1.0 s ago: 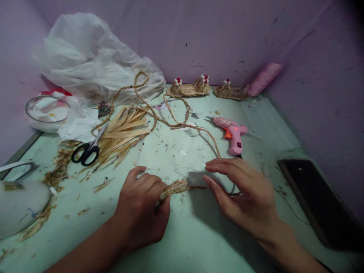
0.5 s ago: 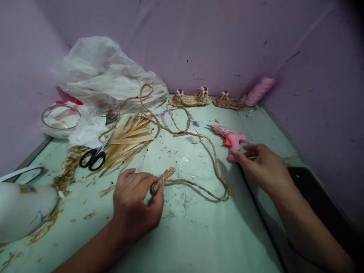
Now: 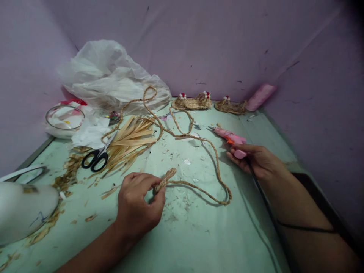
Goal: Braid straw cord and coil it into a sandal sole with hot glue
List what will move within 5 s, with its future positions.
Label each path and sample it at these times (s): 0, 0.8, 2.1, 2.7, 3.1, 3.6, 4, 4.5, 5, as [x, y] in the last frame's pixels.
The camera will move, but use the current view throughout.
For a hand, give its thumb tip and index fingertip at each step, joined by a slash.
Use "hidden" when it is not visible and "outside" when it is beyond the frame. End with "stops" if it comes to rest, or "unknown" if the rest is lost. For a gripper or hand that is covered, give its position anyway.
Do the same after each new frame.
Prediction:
pink hot glue gun: [234, 141] [216, 196] [214, 194] [218, 189] [217, 189] [220, 184] [224, 180] stops
right hand: [231, 146]/[234, 143] [223, 216]/[213, 203] [220, 217]/[210, 202] [221, 210]/[212, 196] [221, 208]/[212, 197] [222, 202]/[216, 206] [229, 196]/[219, 205] [230, 196]/[219, 207] [228, 198]/[215, 202]

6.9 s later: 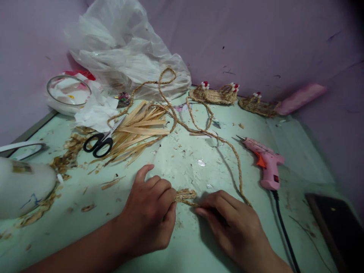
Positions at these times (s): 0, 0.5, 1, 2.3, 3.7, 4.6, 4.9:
left hand: [173, 201]/[173, 207] [174, 201]/[174, 204] [174, 202]/[179, 199] [174, 202]/[175, 205] [174, 201]/[176, 204] [173, 203]/[175, 201] [180, 206]/[183, 189]
right hand: [202, 209]/[201, 211] [201, 208]/[200, 209] [201, 205]/[200, 209] [204, 199]/[203, 199] [208, 190]/[196, 191] [196, 205]/[188, 182] [194, 204]/[186, 181]

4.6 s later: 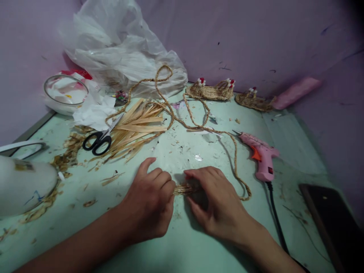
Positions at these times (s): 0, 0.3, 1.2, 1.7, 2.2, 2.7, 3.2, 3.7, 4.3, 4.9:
coiled straw sole with trailing braided cord: [180, 190] [182, 190] [182, 194] [180, 190] [177, 190] [182, 190] [188, 191] [185, 189] [186, 189] [172, 172]
left hand: [171, 196]/[173, 195] [178, 199]/[181, 183] [174, 192]/[179, 193] [172, 186]/[176, 190] [170, 186]/[172, 191] [176, 196]/[178, 194] [177, 191]/[179, 195] [176, 191]/[178, 195] [178, 191]/[180, 192] [163, 169]/[165, 172]
right hand: [193, 197]/[185, 175] [192, 196]/[183, 175] [192, 201]/[181, 185] [192, 198]/[182, 183] [191, 196]/[178, 188] [188, 194]/[179, 184] [221, 192]/[220, 184] [202, 191]/[197, 191] [243, 182]/[243, 173] [262, 169]/[266, 179]

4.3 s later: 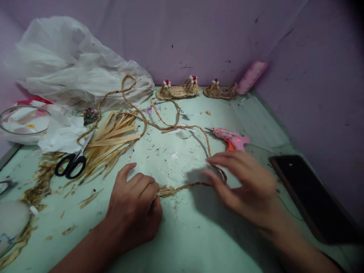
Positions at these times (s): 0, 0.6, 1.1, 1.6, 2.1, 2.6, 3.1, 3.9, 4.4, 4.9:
pink hot glue gun: [233, 140] [234, 141] [256, 136] [228, 180] [219, 181] [217, 179] [215, 179] [215, 180] [218, 180] [230, 165]
coiled straw sole with trailing braided cord: [164, 191] [143, 178] [141, 181] [149, 191] [150, 191] [150, 192] [151, 193] [152, 194] [150, 190] [152, 189]
left hand: [155, 195]/[159, 196] [134, 178]/[134, 181] [130, 181]/[136, 182] [139, 186]/[144, 190] [139, 186]/[144, 191] [140, 186]/[144, 190] [141, 189]/[146, 192] [142, 190]/[147, 192] [140, 185]/[142, 189] [140, 187]/[145, 190]
right hand: [208, 171]/[207, 163] [233, 154]/[240, 162] [249, 159]/[237, 154] [235, 198]/[218, 193] [228, 199]/[215, 195] [225, 197]/[212, 193] [221, 198]/[210, 194] [220, 199]/[204, 194] [225, 197]/[219, 199] [231, 186]/[219, 183]

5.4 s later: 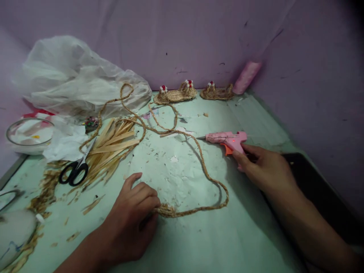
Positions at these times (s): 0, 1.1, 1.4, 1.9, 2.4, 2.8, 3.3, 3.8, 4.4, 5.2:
left hand: [152, 211]/[162, 212] [152, 213]/[157, 221] [151, 215]/[156, 222] [153, 218]/[158, 221] [152, 212]/[160, 214] [152, 210]/[163, 210] [152, 208]/[168, 206] [151, 208]/[168, 207] [152, 208]/[166, 206] [160, 208]/[165, 205]
right hand: [233, 152]/[235, 156] [175, 190]/[177, 199] [175, 194]/[177, 201] [178, 201]/[174, 204] [180, 200]/[175, 202] [175, 198]/[174, 203] [171, 194]/[173, 197] [171, 192]/[172, 198] [176, 194]/[171, 201] [164, 229]/[176, 213]

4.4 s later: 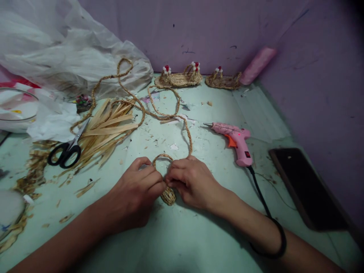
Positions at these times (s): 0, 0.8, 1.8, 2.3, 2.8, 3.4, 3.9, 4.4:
coiled straw sole with trailing braided cord: [168, 195] [168, 196] [169, 193] [163, 189] [170, 191] [169, 188] [171, 193] [167, 192]
left hand: [150, 193]/[164, 192] [158, 194]/[163, 191] [160, 191]/[163, 188] [157, 191]/[160, 192] [161, 197]/[160, 199] [157, 197]/[161, 202] [162, 198]/[165, 198] [160, 199]/[159, 199]
right hand: [175, 181]/[169, 187] [162, 213]/[174, 199] [170, 195]/[173, 197] [169, 193]/[165, 194] [185, 196]/[180, 193] [175, 189]/[168, 192] [190, 193]/[189, 191] [174, 197]/[177, 191]

